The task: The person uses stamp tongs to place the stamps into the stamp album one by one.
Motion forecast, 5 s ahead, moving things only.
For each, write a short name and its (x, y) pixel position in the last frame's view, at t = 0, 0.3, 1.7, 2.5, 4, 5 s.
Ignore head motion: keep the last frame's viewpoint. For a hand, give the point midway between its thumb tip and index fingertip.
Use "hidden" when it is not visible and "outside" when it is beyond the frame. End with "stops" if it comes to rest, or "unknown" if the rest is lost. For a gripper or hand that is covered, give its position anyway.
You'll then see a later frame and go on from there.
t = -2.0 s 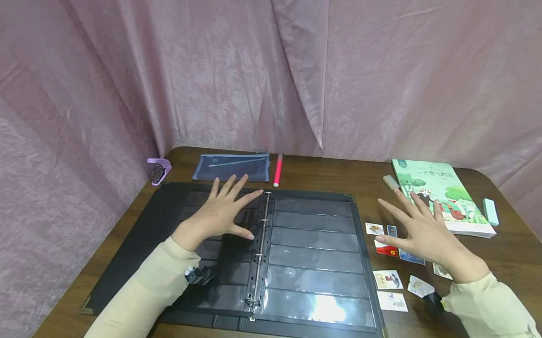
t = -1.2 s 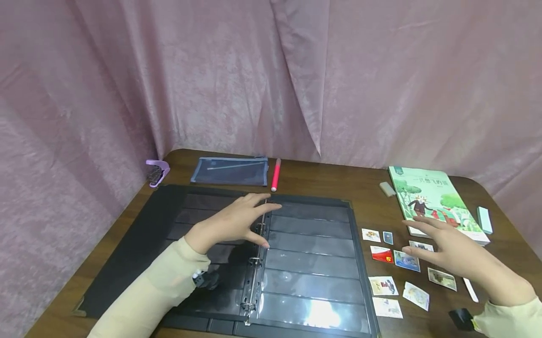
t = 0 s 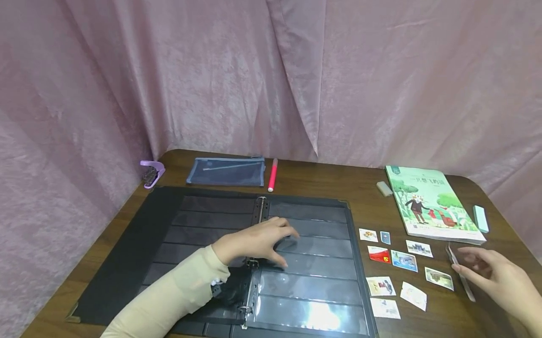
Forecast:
metal stamp tongs: (461, 273) (460, 273) (458, 257) (456, 255) (423, 238) (405, 232)
left hand: (291, 251) (290, 251) (286, 240) stops
right hand: (452, 261) (452, 266) (457, 263) (458, 259) (427, 240) (403, 231)

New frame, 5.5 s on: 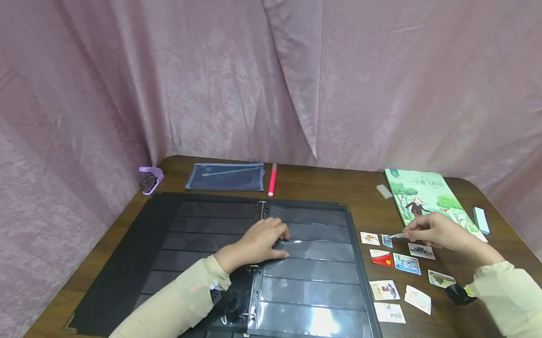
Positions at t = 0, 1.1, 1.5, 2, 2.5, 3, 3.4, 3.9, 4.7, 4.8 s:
metal stamp tongs: (402, 235) (395, 239) (396, 238) (392, 239) (393, 239) (394, 239) (389, 240) (390, 240) (384, 238) (385, 238)
right hand: (401, 234) (394, 239) (395, 237) (392, 237) (392, 239) (393, 238) (390, 239) (390, 239) (384, 238) (385, 237)

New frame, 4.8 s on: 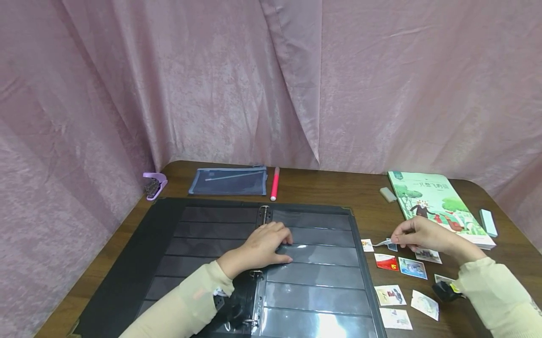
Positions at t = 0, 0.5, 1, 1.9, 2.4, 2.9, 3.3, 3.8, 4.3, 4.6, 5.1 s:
metal stamp tongs: (390, 241) (400, 239) (408, 232) (365, 228) (344, 229) (330, 231) (321, 237) (318, 242) (320, 237) (315, 237) (319, 240)
white stamp with orange picture: (367, 245) (371, 243) (377, 235) (335, 227) (315, 231) (303, 232) (297, 239) (294, 248) (294, 249) stops
right hand: (389, 240) (399, 238) (408, 233) (364, 229) (342, 231) (328, 232) (321, 236) (317, 242) (320, 238) (314, 237) (318, 239)

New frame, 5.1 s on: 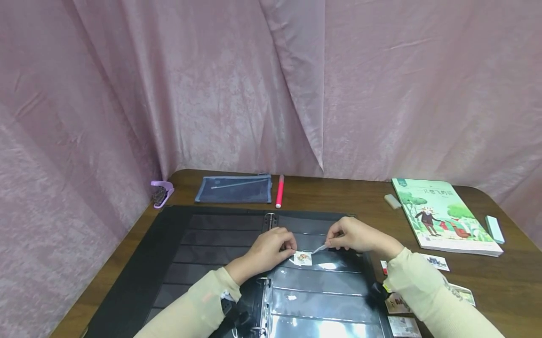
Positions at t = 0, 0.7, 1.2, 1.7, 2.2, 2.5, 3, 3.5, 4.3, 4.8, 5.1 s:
metal stamp tongs: (324, 246) (334, 236) (358, 235) (383, 244) (419, 257) (426, 250) (427, 253) (425, 256) (426, 247) (408, 235) (388, 233)
small dark blue stamp: (398, 251) (398, 251) (398, 251) (398, 251) (398, 251) (398, 251) (398, 251) (398, 252) (399, 245) (382, 237) (364, 236)
right hand: (324, 245) (335, 235) (357, 235) (384, 244) (417, 257) (424, 251) (425, 253) (423, 254) (425, 247) (404, 235) (385, 233)

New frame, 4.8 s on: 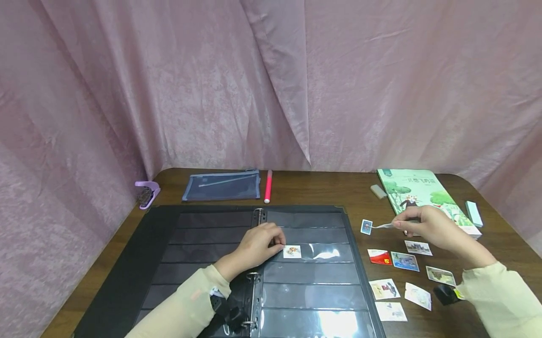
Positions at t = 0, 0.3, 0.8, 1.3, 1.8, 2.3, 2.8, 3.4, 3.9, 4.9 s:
metal stamp tongs: (392, 224) (373, 223) (348, 224) (333, 229) (328, 236) (328, 238) (329, 238) (328, 235) (328, 236) (360, 229)
small dark blue stamp: (367, 227) (349, 227) (327, 229) (312, 235) (309, 243) (309, 246) stops
right hand: (388, 225) (371, 223) (347, 223) (333, 229) (328, 234) (327, 236) (328, 237) (327, 234) (328, 234) (360, 228)

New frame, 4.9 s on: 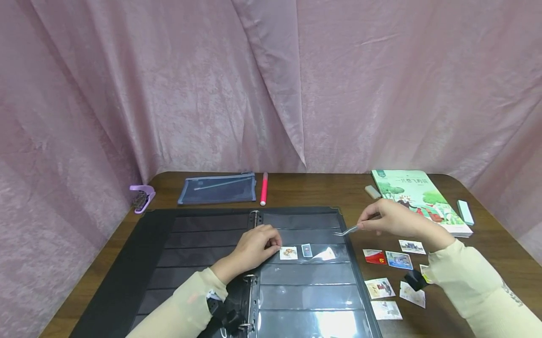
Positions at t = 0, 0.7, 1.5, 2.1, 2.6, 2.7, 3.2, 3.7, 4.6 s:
metal stamp tongs: (355, 229) (382, 238) (407, 250) (409, 254) (408, 255) (407, 255) (404, 255) (402, 254) (406, 244)
right hand: (355, 228) (381, 237) (404, 250) (407, 254) (407, 255) (406, 255) (402, 255) (400, 254) (406, 243)

